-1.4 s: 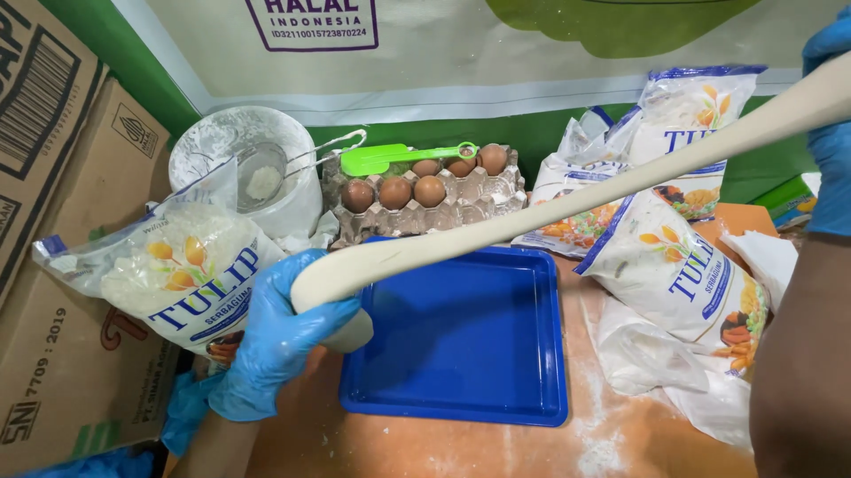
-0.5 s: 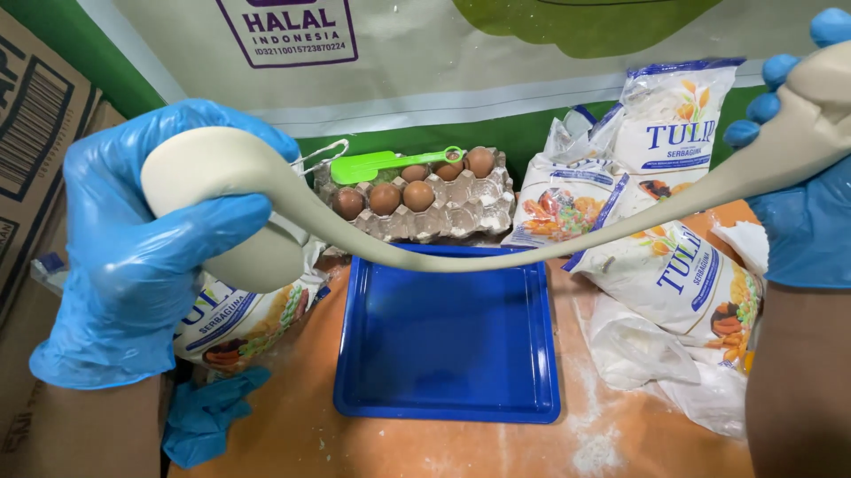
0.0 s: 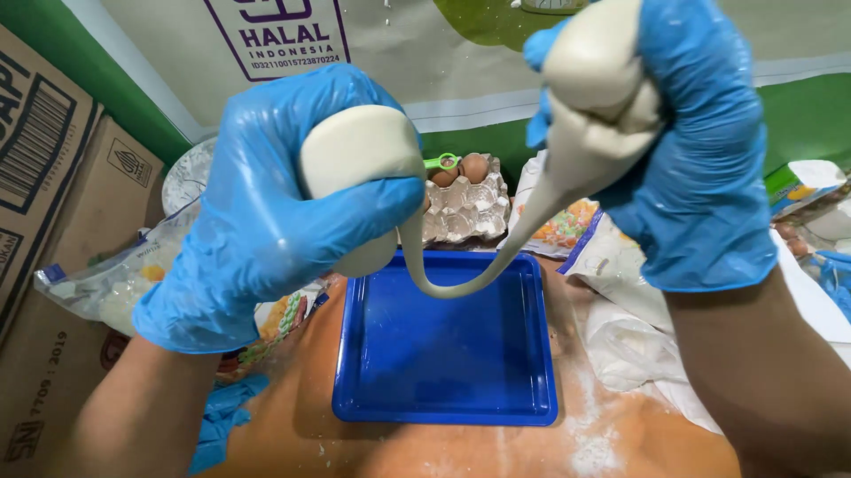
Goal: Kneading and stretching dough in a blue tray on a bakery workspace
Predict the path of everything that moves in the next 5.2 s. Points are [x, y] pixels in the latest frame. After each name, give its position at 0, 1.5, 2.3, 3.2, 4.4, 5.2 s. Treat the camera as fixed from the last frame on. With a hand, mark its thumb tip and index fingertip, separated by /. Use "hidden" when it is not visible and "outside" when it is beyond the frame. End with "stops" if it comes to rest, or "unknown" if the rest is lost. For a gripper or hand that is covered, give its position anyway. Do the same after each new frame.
white dough: [465, 186] [426, 152] [513, 125] [548, 156] [444, 343] [437, 330]
left hand: [413, 186]/[400, 158] [227, 6]/[337, 37] [471, 239]/[486, 189] [433, 302]/[422, 313] [460, 374]/[433, 294] [448, 353]/[452, 316]
right hand: [657, 7]/[615, 21] [391, 194]/[387, 63] [573, 63]/[502, 42] [581, 132]/[537, 79] [430, 407]/[455, 279] [424, 356]/[439, 297]

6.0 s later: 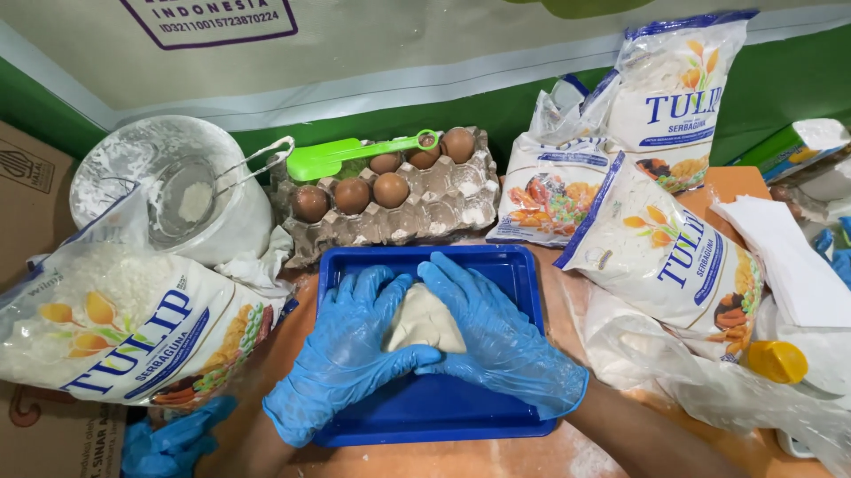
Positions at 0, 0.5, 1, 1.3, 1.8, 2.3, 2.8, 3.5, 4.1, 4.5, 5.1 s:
white dough: [424, 325] [414, 326] [410, 322] [393, 325] [391, 319] [442, 291] [456, 352] [429, 331] [431, 322] [471, 318] [480, 317]
left hand: [436, 350]/[412, 282] [410, 316]/[396, 264] [397, 300]/[386, 263] [336, 270]/[338, 255] [327, 273]/[345, 255] [327, 283]/[344, 261] [320, 276]/[347, 268] [318, 284]/[346, 270] [324, 287]/[363, 275] [353, 329]/[390, 298] [373, 324]/[357, 306]
right hand: [425, 354]/[429, 272] [423, 354]/[421, 284] [423, 354]/[422, 282] [400, 385]/[393, 289] [345, 353]/[364, 295] [433, 306]/[438, 234] [469, 383]/[447, 333] [379, 380]/[390, 302] [388, 302]/[395, 275] [448, 275]/[446, 256] [477, 263]/[467, 258]

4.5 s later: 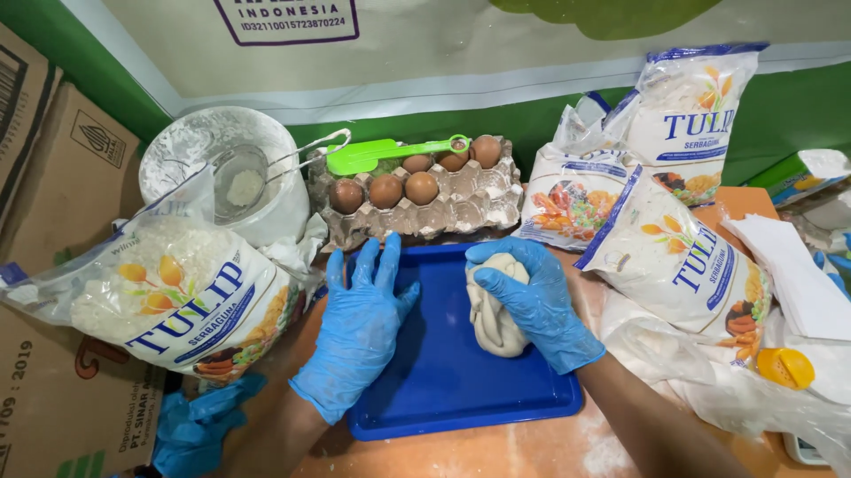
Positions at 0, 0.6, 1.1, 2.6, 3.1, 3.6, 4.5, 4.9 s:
white dough: [497, 308] [506, 307] [513, 311] [452, 336] [433, 348] [426, 345] [418, 350] [417, 330]
left hand: [380, 317]/[416, 290] [405, 309]/[392, 291] [353, 315]/[368, 290] [353, 309]/[365, 280] [353, 308]/[364, 275] stops
right hand: [477, 266]/[476, 249] [506, 256]/[495, 252] [528, 259]/[505, 258] [475, 402]/[480, 370] [396, 364]/[399, 316] [379, 317]/[389, 303] [380, 375]/[389, 318] [363, 321]/[394, 296]

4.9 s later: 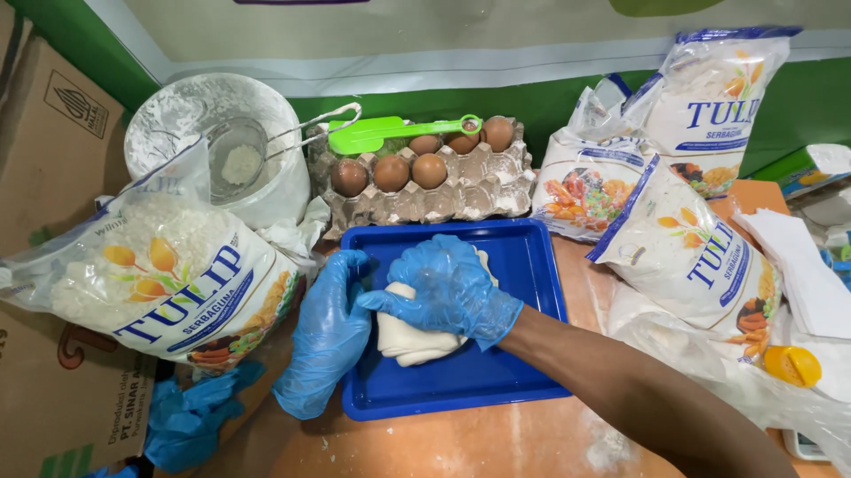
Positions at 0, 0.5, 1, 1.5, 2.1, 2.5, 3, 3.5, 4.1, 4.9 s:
white dough: [425, 319] [470, 342] [442, 322] [505, 298] [463, 345] [458, 343] [471, 343] [470, 353] [461, 322] [489, 336]
right hand: [371, 308]/[402, 283] [461, 403]/[463, 335] [394, 381]/[396, 323] [564, 236]/[481, 249] [437, 392]/[430, 311] [404, 333]/[420, 305] [432, 331]/[426, 304] [441, 405]/[441, 317] [387, 314]/[421, 297] [455, 417]/[445, 331]

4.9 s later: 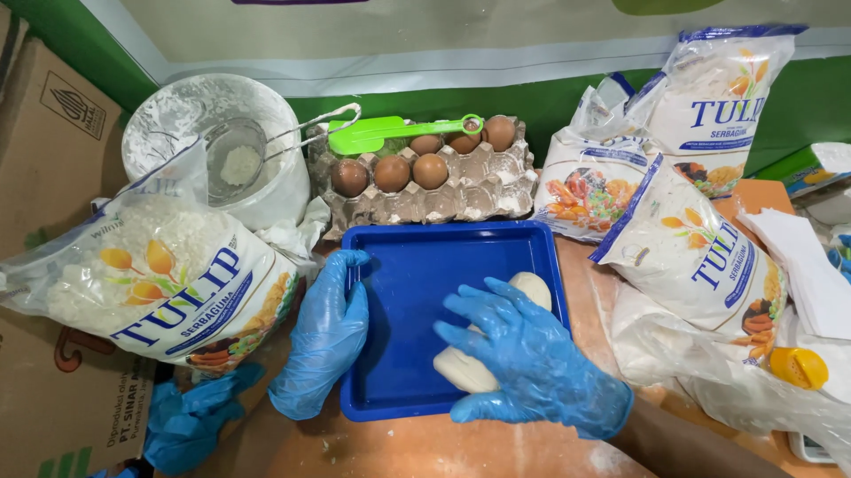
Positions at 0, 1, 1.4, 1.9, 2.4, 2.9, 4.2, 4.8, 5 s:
white dough: [489, 339] [456, 322] [486, 326] [480, 301] [541, 306] [462, 333] [487, 345] [451, 312] [451, 313]
right hand: [454, 421]/[444, 334] [420, 341]/[418, 305] [451, 424]/[445, 326] [381, 351]/[416, 329] [533, 260]/[501, 252] [423, 367]/[416, 283] [456, 412]/[454, 328] [387, 325]/[423, 308] [386, 317]/[409, 304]

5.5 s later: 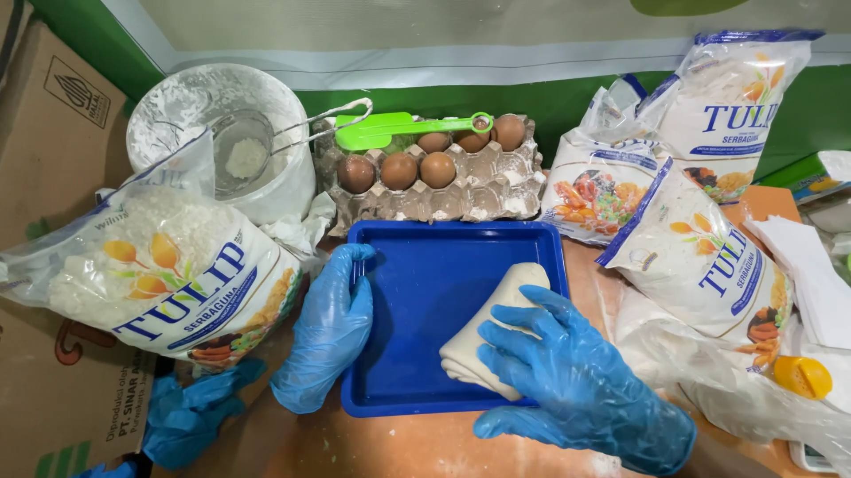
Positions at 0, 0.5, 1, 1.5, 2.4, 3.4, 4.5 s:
white dough: [495, 335] [475, 295] [524, 306] [490, 337] [467, 324] [481, 330] [497, 335]
right hand: [475, 432]/[485, 352] [384, 351]/[424, 325] [515, 284]/[494, 290] [502, 359]/[471, 294] [394, 289]/[412, 273] [412, 339]/[451, 318] [463, 398]/[452, 312]

